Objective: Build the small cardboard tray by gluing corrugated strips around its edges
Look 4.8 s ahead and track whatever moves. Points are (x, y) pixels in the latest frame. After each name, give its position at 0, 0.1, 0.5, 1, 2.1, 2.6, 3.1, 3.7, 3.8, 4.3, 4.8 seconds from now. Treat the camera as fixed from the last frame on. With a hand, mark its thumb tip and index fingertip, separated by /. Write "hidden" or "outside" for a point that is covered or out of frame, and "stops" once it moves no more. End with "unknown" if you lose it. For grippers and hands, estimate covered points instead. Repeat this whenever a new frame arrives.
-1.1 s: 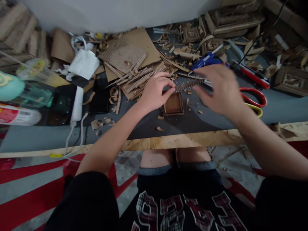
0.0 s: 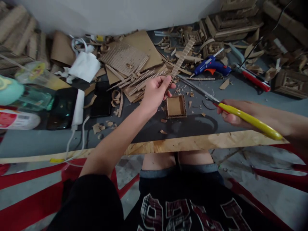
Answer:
scissors with red and yellow handles: hidden hidden (205, 98) (191, 93) (227, 101) stops
long corrugated cardboard strip: (183, 58) (184, 60) (186, 58) (175, 59) (170, 74) stops
short corrugated cardboard piece: hidden hidden hidden hidden (169, 87) (171, 90) (173, 93) (172, 90) (174, 91) (174, 91) (175, 93)
left hand: (174, 72)/(172, 84) (173, 74)/(172, 85) (172, 75)/(174, 84) (164, 72)/(166, 80) (169, 90)/(171, 79) (174, 96)/(180, 92) (178, 95)/(176, 88) (176, 96)/(168, 71) (176, 96)/(175, 82) (171, 91)/(173, 86) (172, 92)/(176, 87)

